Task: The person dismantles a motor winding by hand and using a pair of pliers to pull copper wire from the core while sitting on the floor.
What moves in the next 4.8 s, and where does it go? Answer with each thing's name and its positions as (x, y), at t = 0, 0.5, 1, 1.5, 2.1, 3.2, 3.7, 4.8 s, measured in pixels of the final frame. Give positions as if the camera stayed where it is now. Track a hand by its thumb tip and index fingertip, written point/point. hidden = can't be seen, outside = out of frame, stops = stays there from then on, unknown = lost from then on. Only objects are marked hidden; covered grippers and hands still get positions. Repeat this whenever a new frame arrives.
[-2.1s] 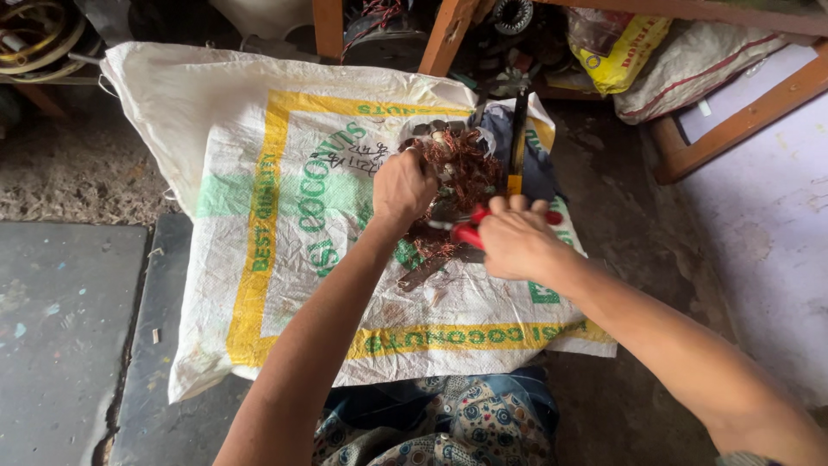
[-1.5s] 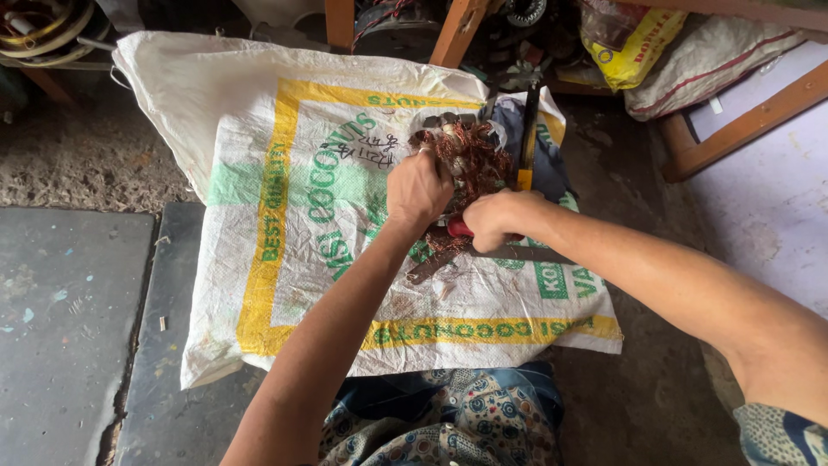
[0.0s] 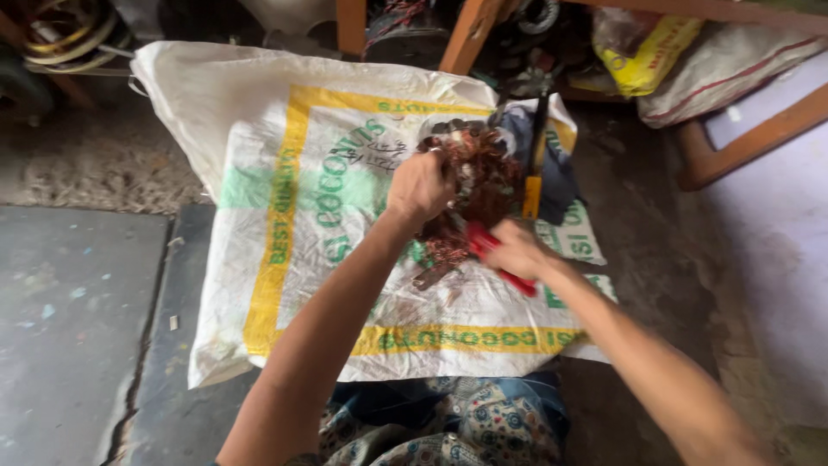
red-handled pliers: (484, 243) (509, 237) (485, 213) (467, 222) (475, 233) (544, 154) (498, 228) (464, 265)
motor stator core with copper windings: (441, 190) (448, 195) (450, 189) (447, 192) (447, 190) (417, 204) (419, 203) (410, 192)
left hand: (450, 166)/(443, 166) (452, 169)/(446, 175) (452, 166)/(445, 177) (456, 167)/(446, 173) (447, 162)/(445, 174) (414, 164)/(418, 167) (421, 166)/(424, 168) (407, 146)/(409, 146)
right hand: (490, 266)/(494, 266) (532, 254)/(523, 248) (511, 243)/(511, 224) (501, 253)/(497, 218) (509, 250)/(501, 247) (574, 191)/(579, 172) (523, 230)/(526, 214) (476, 264)/(470, 268)

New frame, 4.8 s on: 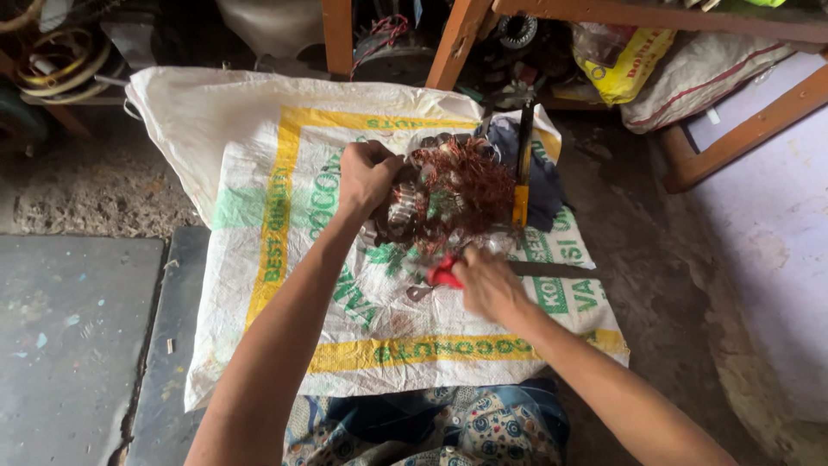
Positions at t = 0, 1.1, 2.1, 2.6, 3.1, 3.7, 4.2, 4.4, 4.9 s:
red-handled pliers: (449, 273) (474, 271) (474, 271) (474, 271) (474, 271) (480, 275) (478, 268) (470, 273) (501, 237)
motor stator core with copper windings: (397, 206) (405, 217) (404, 216) (406, 216) (417, 212) stops
small bundle of copper wire: hidden (454, 244) (446, 234) (448, 239) (435, 240) (436, 250) stops
left hand: (391, 162)/(394, 162) (407, 180)/(407, 181) (402, 181)/(401, 184) (420, 177)/(413, 178) (436, 181)/(422, 180) (422, 168)/(416, 178) (423, 169)/(411, 184) stops
right hand: (465, 273)/(460, 277) (492, 216)/(485, 218) (438, 249)/(458, 235) (441, 258)/(453, 235) (416, 244)/(431, 227) (471, 281)/(488, 255) (525, 266)/(519, 264) (503, 277)/(507, 274) (553, 229)/(554, 226)

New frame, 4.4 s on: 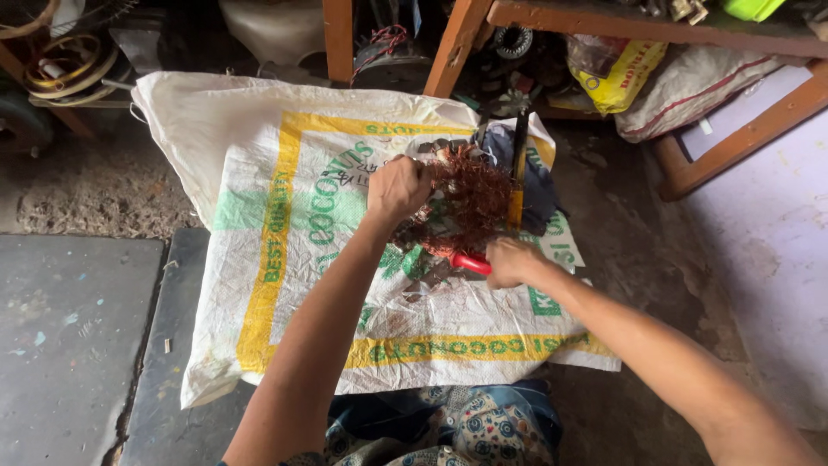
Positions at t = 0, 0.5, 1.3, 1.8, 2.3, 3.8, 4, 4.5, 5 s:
red-handled pliers: (474, 264) (505, 225) (428, 214) (414, 215) (420, 216) (441, 218) (441, 217) (438, 222) (445, 220)
motor stator core with copper windings: (418, 211) (419, 208) (427, 201) (426, 200) (427, 200) (427, 207) (426, 206) (415, 207) (404, 201)
left hand: (428, 164)/(414, 186) (426, 164)/(417, 183) (428, 162)/(420, 186) (426, 169)/(420, 181) (425, 168)/(418, 176) (444, 173)/(429, 189) (457, 200)/(442, 191) (445, 203)/(439, 191) (431, 192)/(424, 176)
right hand: (507, 275)/(510, 272) (557, 228)/(558, 225) (481, 242)/(487, 223) (463, 226)/(483, 201) (478, 261)/(481, 213) (502, 242)/(473, 225) (493, 242)/(477, 235) (485, 251)/(470, 242) (474, 247)/(469, 238)

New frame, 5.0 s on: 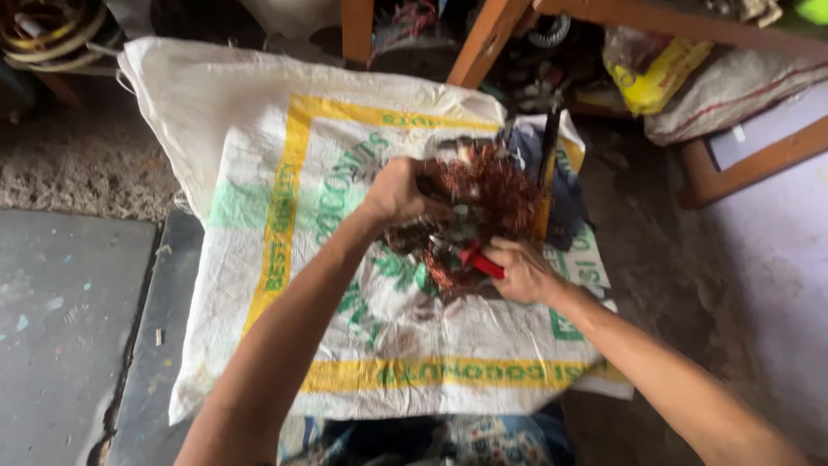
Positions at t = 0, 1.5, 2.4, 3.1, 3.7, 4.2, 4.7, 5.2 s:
red-handled pliers: (476, 259) (466, 248) (482, 250) (545, 244) (473, 247) (477, 241) (468, 243) (474, 246)
motor stator core with copper windings: (418, 217) (444, 221) (423, 214) (431, 222) (437, 223) (435, 224) (429, 222) (417, 216)
left hand: (450, 209)/(442, 190) (467, 202)/(444, 206) (444, 216)/(438, 196) (459, 206)/(446, 191) (456, 205)/(442, 197) (461, 200)/(446, 198) (462, 193)/(450, 195) (452, 220)/(435, 199)
right hand: (489, 266)/(484, 256) (493, 269)/(494, 246) (501, 272)/(499, 267) (579, 281)/(577, 252) (508, 272)/(504, 265) (492, 267)/(492, 240) (506, 253)/(498, 248) (510, 264)/(485, 254)

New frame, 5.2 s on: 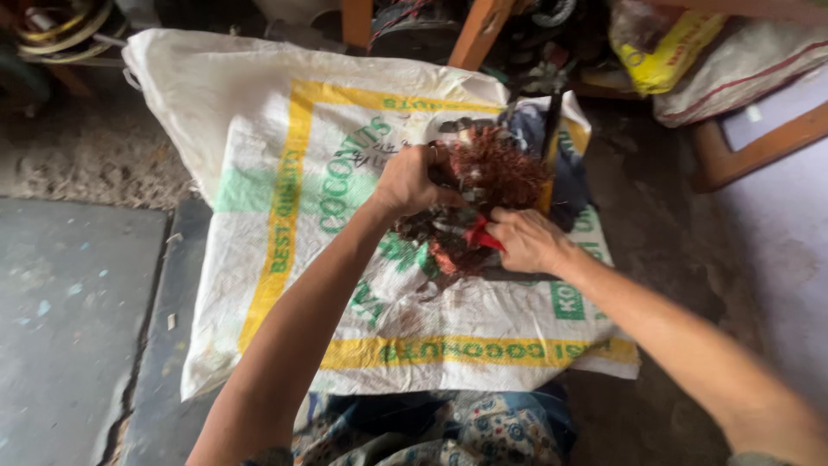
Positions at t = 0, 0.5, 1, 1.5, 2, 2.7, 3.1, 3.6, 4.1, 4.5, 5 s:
red-handled pliers: (481, 234) (515, 243) (479, 240) (475, 243) (472, 248) (484, 253) (495, 246) (487, 234) (482, 234) (473, 238) (471, 243)
motor stator core with copper windings: (423, 205) (440, 209) stops
left hand: (458, 208)/(441, 188) (463, 196)/(451, 184) (472, 195)/(434, 146) (470, 196)/(452, 183) (470, 196)/(452, 185) (487, 202)/(471, 194) (476, 182)/(462, 175) (478, 176)/(465, 175) (478, 182)/(464, 175) stops
right hand: (517, 252)/(493, 243) (551, 260)/(538, 245) (509, 266)/(508, 255) (501, 263)/(503, 252) (500, 252)/(508, 260) (494, 273)/(497, 280) (498, 278)/(500, 273) (517, 260)/(514, 246) (504, 256)/(515, 237) (502, 261)/(508, 241) (510, 250)/(508, 233)

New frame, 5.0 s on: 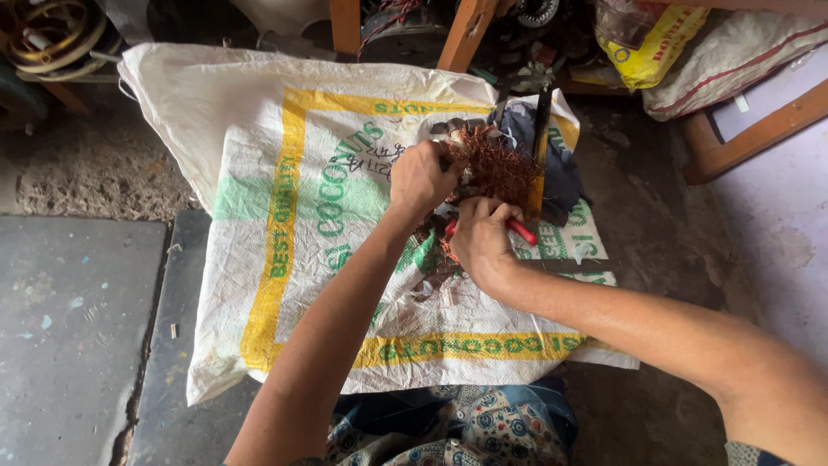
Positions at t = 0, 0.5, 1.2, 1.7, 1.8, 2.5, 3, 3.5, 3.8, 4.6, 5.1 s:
red-handled pliers: (462, 228) (469, 223) (474, 229) (464, 232) (467, 233) (467, 230) (467, 228) (471, 229) (482, 239) (475, 219) (462, 224)
right hand: (501, 233)/(499, 216) (499, 242)/(492, 239) (510, 254)/(505, 240) (481, 247)/(495, 231) (478, 245)/(494, 233) (483, 251)/(494, 237) (482, 251)/(498, 239) (497, 250)/(489, 251) (490, 260)/(487, 261) (495, 257)/(496, 237) (485, 240)/(495, 227)

